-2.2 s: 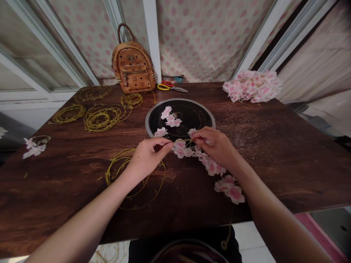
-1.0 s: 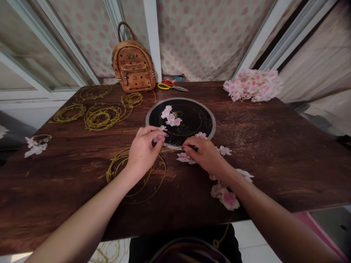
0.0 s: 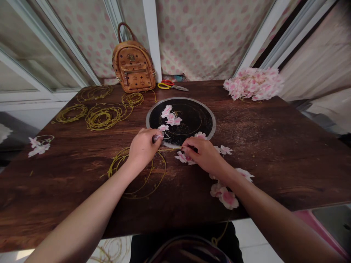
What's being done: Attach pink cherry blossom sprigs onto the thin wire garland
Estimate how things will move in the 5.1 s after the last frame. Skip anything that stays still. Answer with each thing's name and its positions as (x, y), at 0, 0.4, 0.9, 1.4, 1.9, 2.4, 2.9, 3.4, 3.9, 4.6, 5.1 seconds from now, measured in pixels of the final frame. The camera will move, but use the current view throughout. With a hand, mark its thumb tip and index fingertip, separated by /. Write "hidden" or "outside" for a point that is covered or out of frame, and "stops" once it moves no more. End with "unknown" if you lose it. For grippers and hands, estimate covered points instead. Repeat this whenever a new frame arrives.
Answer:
pink cherry blossom sprig: (162, 131) (167, 133) (176, 137) (171, 140) (162, 131) (169, 136) (171, 137) (173, 136) (172, 136) (168, 136) (169, 136)
left hand: (161, 138)/(164, 137) (163, 140)/(173, 139) (179, 146)/(182, 144) (176, 142)/(179, 141) (168, 139)/(172, 138) (175, 145)/(177, 144) (178, 144)/(178, 150) (177, 145)/(179, 142) (179, 147)/(180, 145) (177, 144)/(179, 145) (177, 144)/(179, 146)

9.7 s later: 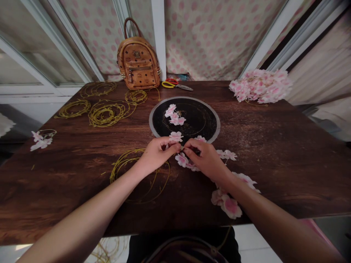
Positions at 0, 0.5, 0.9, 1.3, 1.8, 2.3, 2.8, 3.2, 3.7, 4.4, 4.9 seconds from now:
wire garland with pink blossoms: (192, 167) (193, 167) (193, 167) (193, 168) (193, 169) (193, 169) (193, 166) (192, 165) (196, 156) stops
pink cherry blossom sprig: (175, 138) (174, 140) (175, 138) (176, 138) (178, 139) (179, 140) (176, 139) (176, 136) (181, 135) (187, 137) (184, 137)
left hand: (182, 146)/(182, 149) (180, 147)/(181, 150) (179, 149)/(181, 150) (181, 149)/(181, 151) (181, 150)/(183, 153) (180, 152)/(182, 156) (180, 149)/(180, 152) (180, 145)/(180, 147) (173, 143)/(170, 149) (177, 145)/(181, 146) (176, 143)/(180, 143)
right hand: (186, 150)/(185, 154) (186, 150)/(185, 154) (187, 150)/(186, 155) (186, 150)/(185, 156) (186, 152)/(186, 157) (187, 153)/(188, 158) (187, 152)/(186, 155) (188, 150)/(187, 154) (196, 143)/(195, 145) (192, 144)/(187, 144) (193, 144)/(190, 140)

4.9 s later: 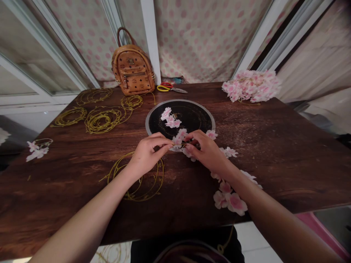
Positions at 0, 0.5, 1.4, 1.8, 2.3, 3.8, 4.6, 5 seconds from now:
pink cherry blossom sprig: (173, 123) (173, 123) (173, 123) (173, 123) (165, 126) (184, 155) stops
left hand: (172, 145)/(176, 146) (171, 145)/(176, 145) (165, 139)/(168, 137) (172, 119)/(170, 115) (162, 119)/(164, 119) (182, 154)/(182, 153) (179, 150)/(182, 150) (180, 151)/(182, 150)
right hand: (189, 145)/(186, 142) (188, 145)/(187, 149) (190, 142)/(190, 146) (190, 142)/(191, 147) (190, 142)/(191, 148) (189, 143)/(188, 147) (186, 144)/(186, 149) (186, 145)/(186, 149)

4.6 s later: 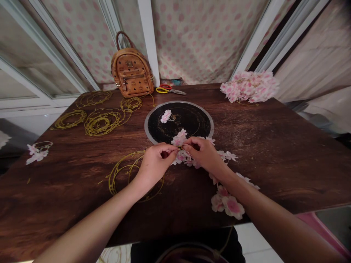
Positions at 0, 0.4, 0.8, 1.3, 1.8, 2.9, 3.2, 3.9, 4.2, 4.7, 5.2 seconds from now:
pink cherry blossom sprig: (180, 156) (180, 157) (180, 158) (180, 159) (178, 161) (176, 160) (175, 161) (176, 162) (176, 162) stops

